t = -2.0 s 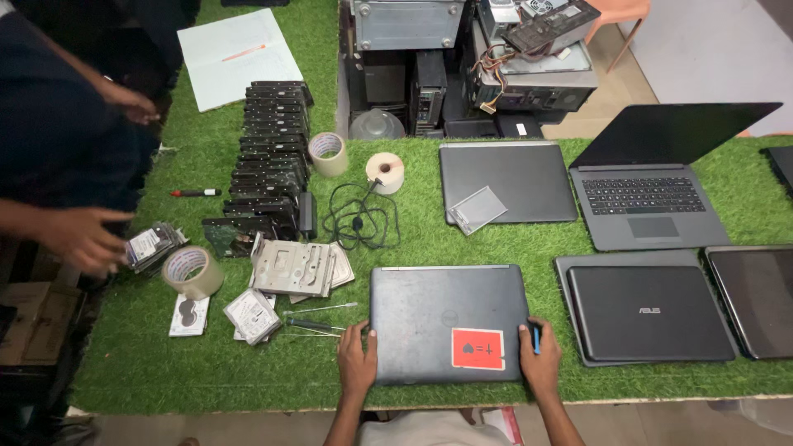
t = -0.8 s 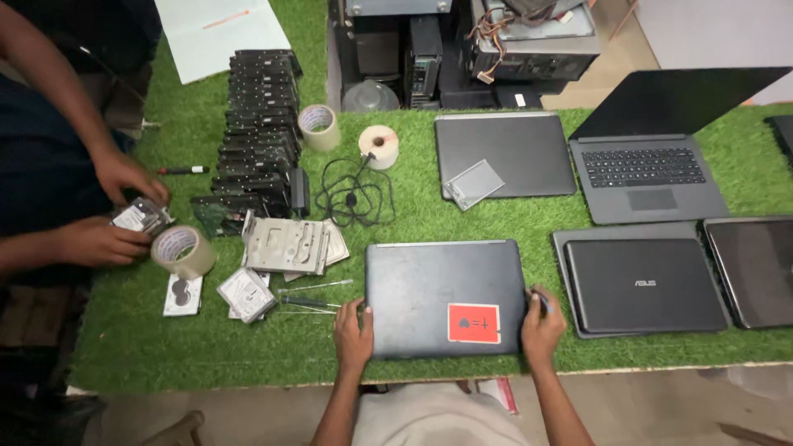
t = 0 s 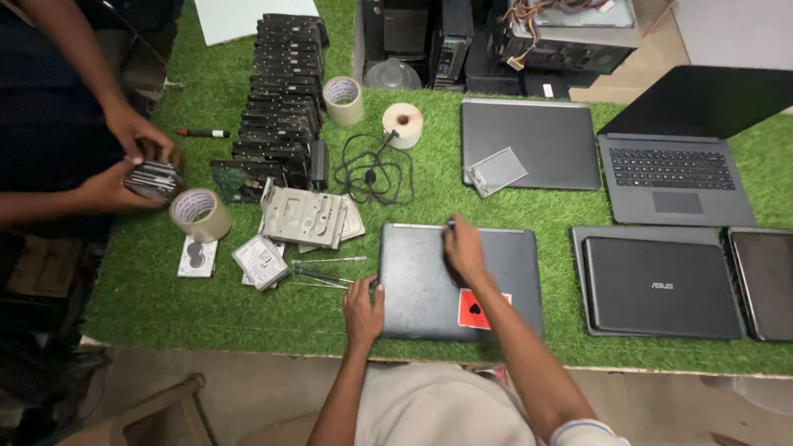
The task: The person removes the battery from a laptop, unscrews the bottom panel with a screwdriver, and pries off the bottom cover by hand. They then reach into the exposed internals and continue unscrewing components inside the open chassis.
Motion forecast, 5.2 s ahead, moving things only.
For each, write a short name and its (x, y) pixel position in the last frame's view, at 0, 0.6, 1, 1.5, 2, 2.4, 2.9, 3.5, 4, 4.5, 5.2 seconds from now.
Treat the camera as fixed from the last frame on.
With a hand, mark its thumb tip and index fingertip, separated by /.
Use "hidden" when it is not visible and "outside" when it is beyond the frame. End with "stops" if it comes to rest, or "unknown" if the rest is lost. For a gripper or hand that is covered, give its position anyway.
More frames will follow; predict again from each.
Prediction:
dark laptop with red sticker: (460, 282) (460, 282) (460, 282) (460, 282) (460, 282) (460, 282) (460, 282) (460, 282) (457, 283) (457, 284) (468, 301)
small blue brush: (451, 224) (532, 221) (413, 241) (516, 269) (463, 324) (348, 291) (312, 283) stops
left hand: (381, 287)/(375, 277) (380, 290)/(375, 279) (379, 289)/(374, 278) (378, 290)/(365, 274) (412, 318)/(411, 299) (334, 313)/(331, 312) (346, 309)/(344, 301) (366, 302)/(365, 306) (376, 290)/(370, 286) (376, 291)/(370, 286) (366, 310)/(373, 298)
right hand: (444, 223)/(449, 220) (524, 208)/(523, 211) (405, 240)/(403, 234) (515, 266)/(516, 266) (460, 330)/(457, 325) (452, 315)/(450, 296) (538, 308)/(539, 303) (534, 311)/(540, 312) (529, 286)/(538, 298) (531, 288)/(538, 299) (565, 320)/(563, 311)

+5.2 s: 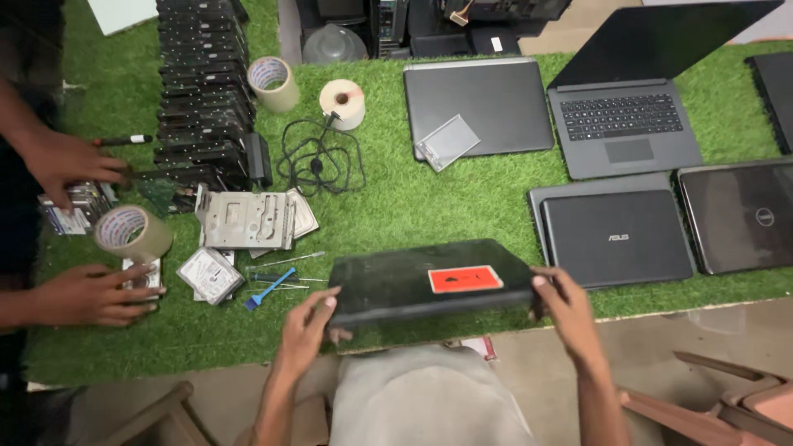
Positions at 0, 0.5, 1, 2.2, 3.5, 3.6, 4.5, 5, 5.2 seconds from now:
dark laptop with red sticker: (431, 285) (423, 233) (422, 254) stops
left hand: (333, 305)/(339, 291) (334, 244)/(321, 232) (346, 238)/(341, 256) (360, 264)/(336, 244) (402, 283)/(359, 233) stops
right hand: (530, 285)/(528, 275) (504, 223)/(520, 201) (486, 216)/(504, 221) (496, 255)/(506, 244) (457, 278)/(488, 221) (457, 276)/(488, 221) (449, 308)/(453, 281) (450, 310)/(450, 275) (449, 309)/(451, 274)

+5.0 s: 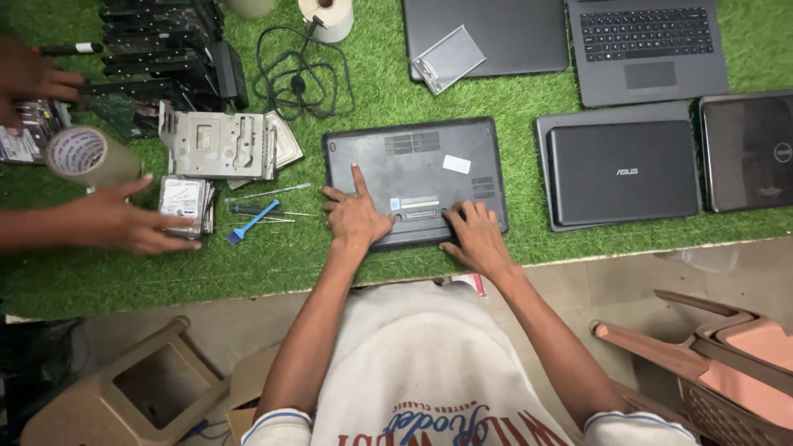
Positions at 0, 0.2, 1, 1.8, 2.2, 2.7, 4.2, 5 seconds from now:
dark laptop with red sticker: (415, 183) (415, 183) (415, 183) (415, 183) (415, 183) (415, 183) (413, 183) (413, 150)
left hand: (393, 216)/(349, 162) (393, 216)/(349, 162) (394, 216)/(350, 161) (394, 215)/(352, 160) (394, 217)/(350, 159) (390, 215)/(348, 157) (372, 245)/(345, 207) (391, 223)/(386, 189)
right hand: (443, 247)/(445, 212) (443, 246)/(446, 210) (445, 248)/(448, 218) (447, 248)/(451, 226) (427, 249)/(426, 223) (433, 238)/(424, 211) (476, 242)/(492, 218) (450, 229)/(467, 193)

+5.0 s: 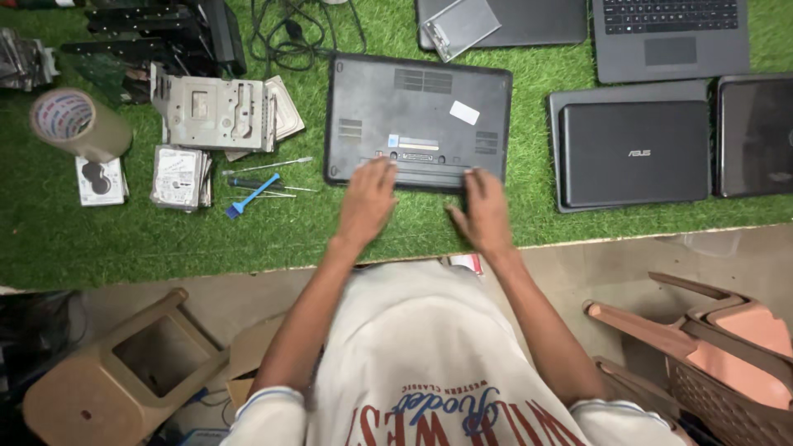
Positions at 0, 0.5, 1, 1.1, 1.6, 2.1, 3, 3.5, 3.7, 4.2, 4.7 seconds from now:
long black laptop battery: (416, 177) (415, 180) (417, 178) (417, 177) (416, 178) (417, 178) (417, 180) (415, 188) (415, 197) (413, 200) (416, 209)
left hand: (393, 200)/(389, 165) (397, 192)/(402, 165) (399, 192)/(402, 166) (400, 192)/(403, 166) (398, 192)/(401, 165) (400, 195)/(402, 168) (400, 191)/(413, 170) (405, 192)/(413, 176) (404, 211)/(414, 180) (405, 211)/(412, 184) (404, 215)/(412, 193)
right hand: (454, 207)/(473, 171) (435, 198)/(444, 171) (437, 197)/(444, 173) (436, 198)/(444, 174) (444, 195)/(447, 167) (448, 197)/(449, 173) (457, 165)/(490, 132) (450, 162)/(492, 121) (452, 162)/(491, 123) (480, 161)/(497, 144) (453, 226)/(461, 211)

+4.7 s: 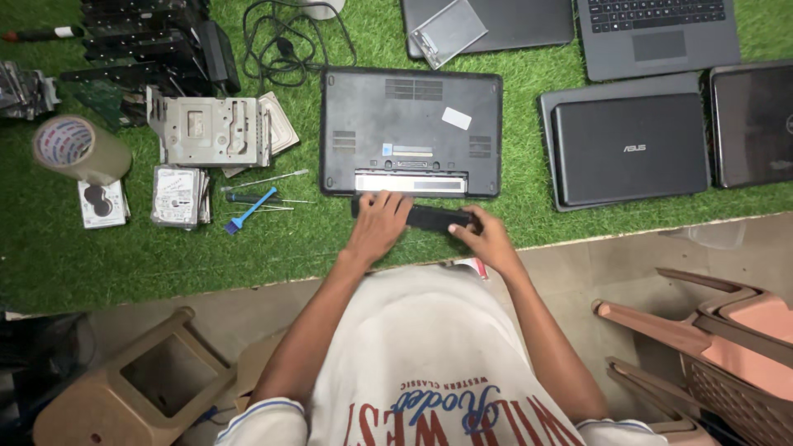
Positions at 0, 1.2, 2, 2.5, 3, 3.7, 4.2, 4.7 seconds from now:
dark laptop with red sticker: (411, 133) (411, 133) (411, 133) (411, 133) (411, 133) (412, 134) (412, 154) (415, 161)
long black laptop battery: (415, 216) (435, 196) (602, 158) stops
left hand: (403, 222)/(409, 200) (334, 224)/(335, 215) (337, 220)/(338, 214) (337, 221)/(337, 216) (328, 221)/(328, 209) (346, 168)/(320, 153) (352, 204)/(322, 185) (359, 219)/(328, 198)
right hand: (453, 231)/(460, 216) (477, 226)/(468, 212) (614, 193)/(614, 181) (613, 187)/(617, 184) (613, 195)/(635, 193) (508, 155)/(496, 151) (502, 193)/(505, 174) (502, 201)/(509, 182)

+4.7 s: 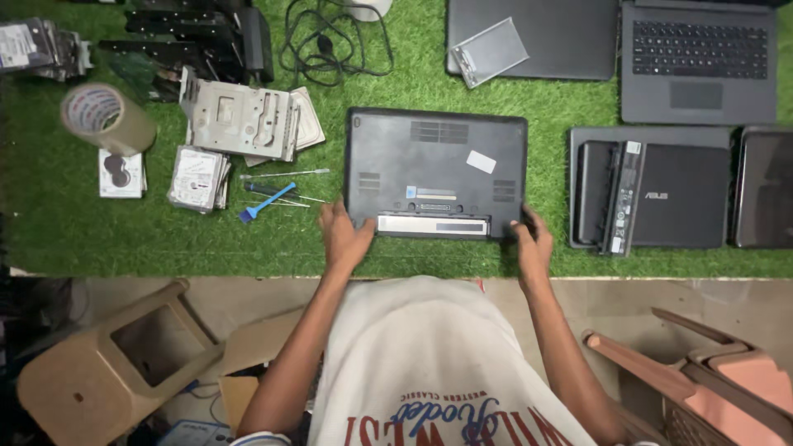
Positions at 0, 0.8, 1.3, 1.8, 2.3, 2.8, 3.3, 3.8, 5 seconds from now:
small blue brush: (269, 202) (269, 202) (280, 205) (277, 214) (284, 230) stops
black and green screwdriver: (276, 192) (276, 192) (276, 192) (277, 190) (281, 197) (272, 188) (425, 217) (447, 201) (432, 193)
left hand: (370, 222)/(341, 197) (332, 212)/(327, 197) (277, 211)/(270, 201) (278, 185)/(267, 201) (282, 188)/(275, 198) (280, 192)/(272, 191) (412, 229)/(412, 215) (395, 218)/(394, 197) (332, 214)/(322, 197)
right hand: (514, 225)/(523, 207) (511, 205)/(528, 199) (511, 205)/(526, 200) (510, 204)/(526, 199) (508, 204)/(525, 197) (514, 202)/(528, 197) (427, 198)/(430, 200) (436, 197)/(448, 201) (429, 189)/(442, 182)

